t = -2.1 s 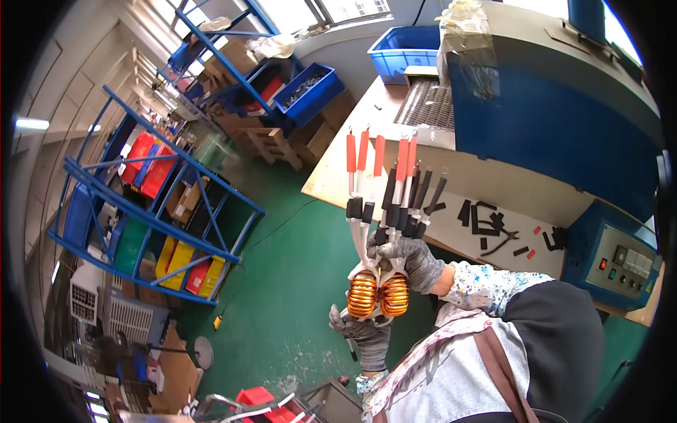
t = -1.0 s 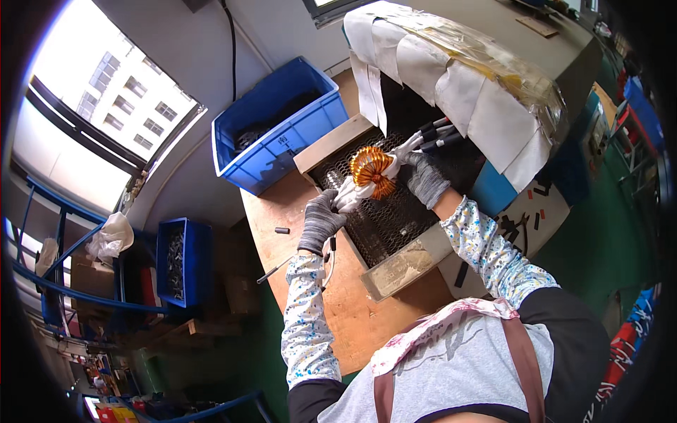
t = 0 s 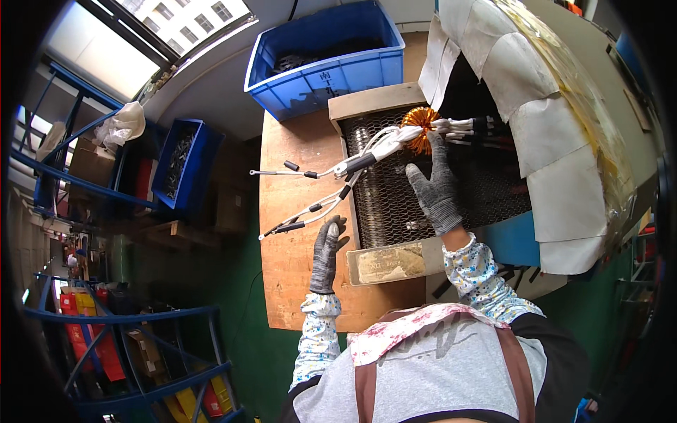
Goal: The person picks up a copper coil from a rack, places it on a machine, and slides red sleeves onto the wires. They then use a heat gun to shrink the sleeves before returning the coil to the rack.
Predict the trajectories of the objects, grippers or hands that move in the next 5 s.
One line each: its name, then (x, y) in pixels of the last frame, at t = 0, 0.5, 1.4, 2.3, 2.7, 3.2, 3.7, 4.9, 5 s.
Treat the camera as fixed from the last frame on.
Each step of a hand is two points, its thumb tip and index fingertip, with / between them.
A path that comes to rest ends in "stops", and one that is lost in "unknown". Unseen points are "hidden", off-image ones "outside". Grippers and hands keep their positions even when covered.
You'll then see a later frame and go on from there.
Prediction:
pair of copper coils with leads: (420, 130) (429, 126) (428, 151) stops
left hand: (333, 225)/(340, 217) (311, 157)/(322, 157) (343, 256)/(346, 266) (549, 364)/(545, 364) (588, 358)/(586, 357) (597, 394)/(596, 393) unknown
right hand: (411, 167)/(432, 132) (422, 162)/(443, 129) (426, 282)/(422, 269) (538, 372)/(537, 370) (573, 379)/(575, 377) unknown

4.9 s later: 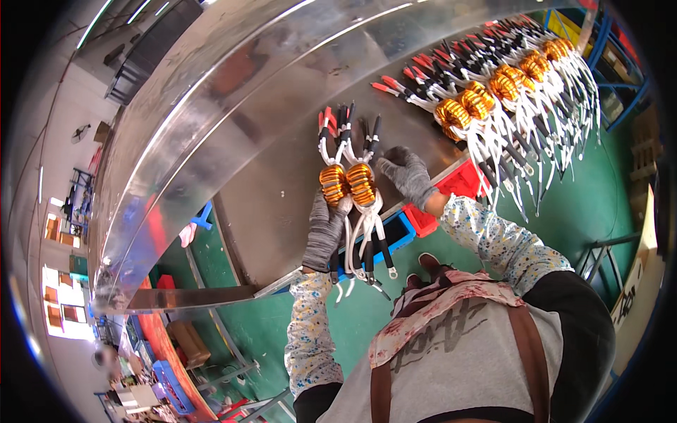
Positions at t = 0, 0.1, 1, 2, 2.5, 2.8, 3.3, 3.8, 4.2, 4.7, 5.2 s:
pair of copper coils with leads: (348, 185) (348, 187) (359, 241) (559, 292) (617, 244) (633, 217) (642, 199) stops
left hand: (349, 198)/(338, 187) (354, 206)/(335, 189) (372, 269)/(323, 236) (530, 303)/(538, 302) (602, 234)/(606, 234) (617, 216)/(617, 218) (618, 197)/(621, 189) (631, 190)/(631, 188) (628, 197)/(622, 197) (634, 195)/(628, 198) (638, 192)/(632, 194)
right hand: (377, 162)/(383, 160) (369, 148)/(371, 152) (394, 192)/(365, 165) (595, 266)/(591, 268) (633, 237)/(632, 237) (649, 221)/(648, 222) (655, 206)/(654, 208) (651, 206)/(650, 208) (644, 217)/(641, 220) (646, 233)/(648, 233) (644, 232)/(645, 233)

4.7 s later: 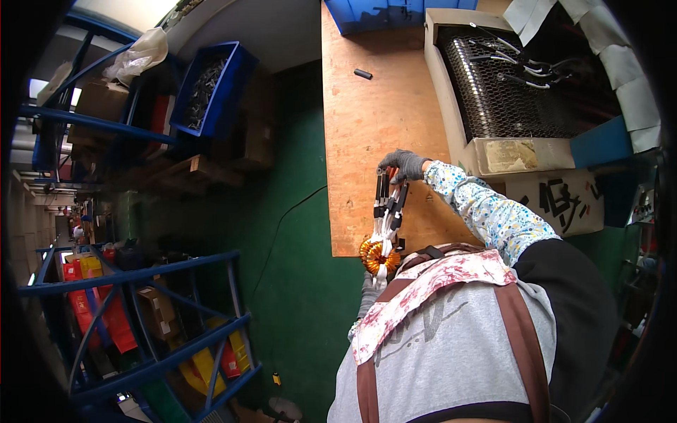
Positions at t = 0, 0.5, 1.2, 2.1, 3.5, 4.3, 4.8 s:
pair of copper coils with leads: (380, 255) (377, 257) (379, 256) (352, 253) (480, 93) (500, 103) (507, 97)
left hand: (374, 265)/(378, 261) (371, 269)/(374, 265) (364, 272)/(366, 265) (349, 267)/(344, 255) (471, 109)/(478, 67) (455, 177)/(455, 159) (439, 161)/(433, 147)
right hand: (394, 182)/(381, 169) (390, 182)/(386, 176) (407, 158)/(404, 145) (382, 233)/(368, 212) (567, 103)/(560, 106) (558, 102)/(564, 101) (518, 115)/(557, 93)

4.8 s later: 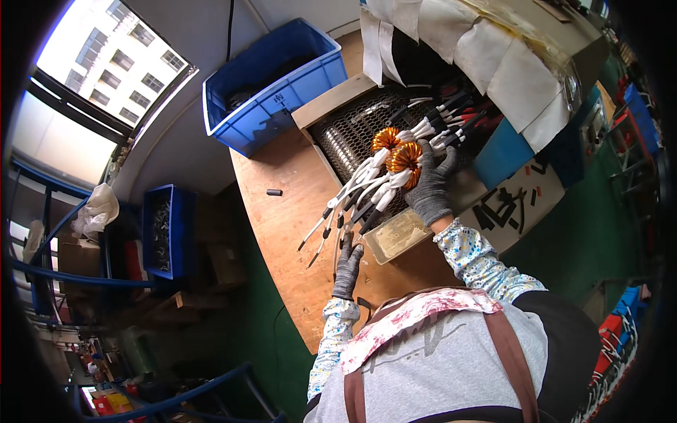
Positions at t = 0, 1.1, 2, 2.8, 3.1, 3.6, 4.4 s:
pair of copper coils with leads: (399, 155) (392, 129) (427, 183) stops
left hand: (361, 249)/(354, 235) (349, 254)/(353, 249) (469, 288)/(469, 277) (600, 252)/(601, 253) (629, 266)/(628, 269) unknown
right hand: (405, 178)/(429, 136) (407, 146)/(420, 111) (489, 307)/(489, 293) (590, 291)/(592, 289) (620, 298)/(622, 299) unknown

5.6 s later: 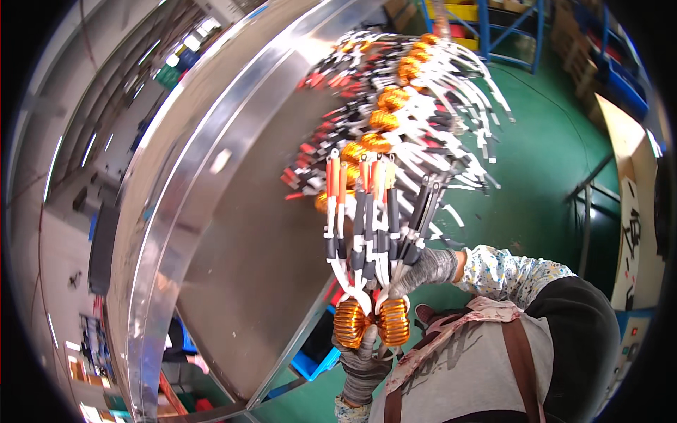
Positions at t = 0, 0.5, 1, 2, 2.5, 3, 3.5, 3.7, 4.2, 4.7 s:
pair of copper coils with leads: (371, 321) (552, 240) (592, 147) (603, 108) (628, 91) hidden hidden hidden hidden hidden
left hand: (378, 326)/(354, 301) (527, 259)/(514, 239) (565, 133)/(572, 149) (586, 128)/(585, 118) (614, 89)/(621, 86) unknown
right hand: (394, 295)/(368, 267) (574, 220)/(565, 201) (606, 139)/(598, 129) (618, 97)/(617, 104) unknown

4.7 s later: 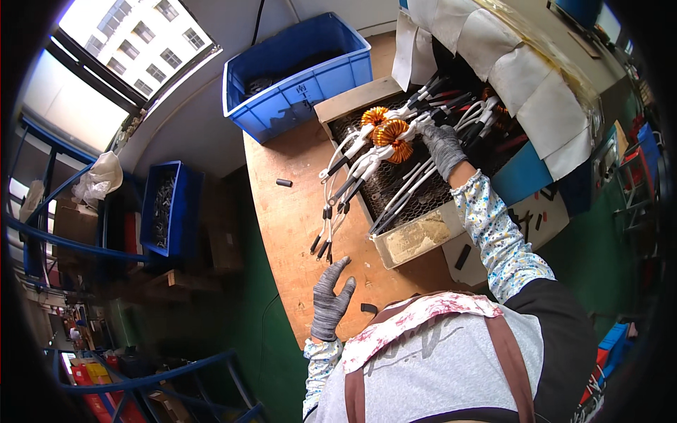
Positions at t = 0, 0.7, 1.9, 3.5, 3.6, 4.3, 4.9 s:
left hand: (353, 279)/(346, 260) (390, 303)/(388, 288) (321, 284)/(330, 284) (411, 306)/(414, 300) (422, 303)/(424, 297) (552, 289)/(551, 286) (604, 247)/(603, 246)
right hand: (421, 126)/(425, 123) (402, 266)/(395, 260) (325, 272)/(321, 268) (435, 309)/(434, 305) (439, 308)/(439, 304) (548, 308)/(547, 306) (567, 308)/(564, 310)

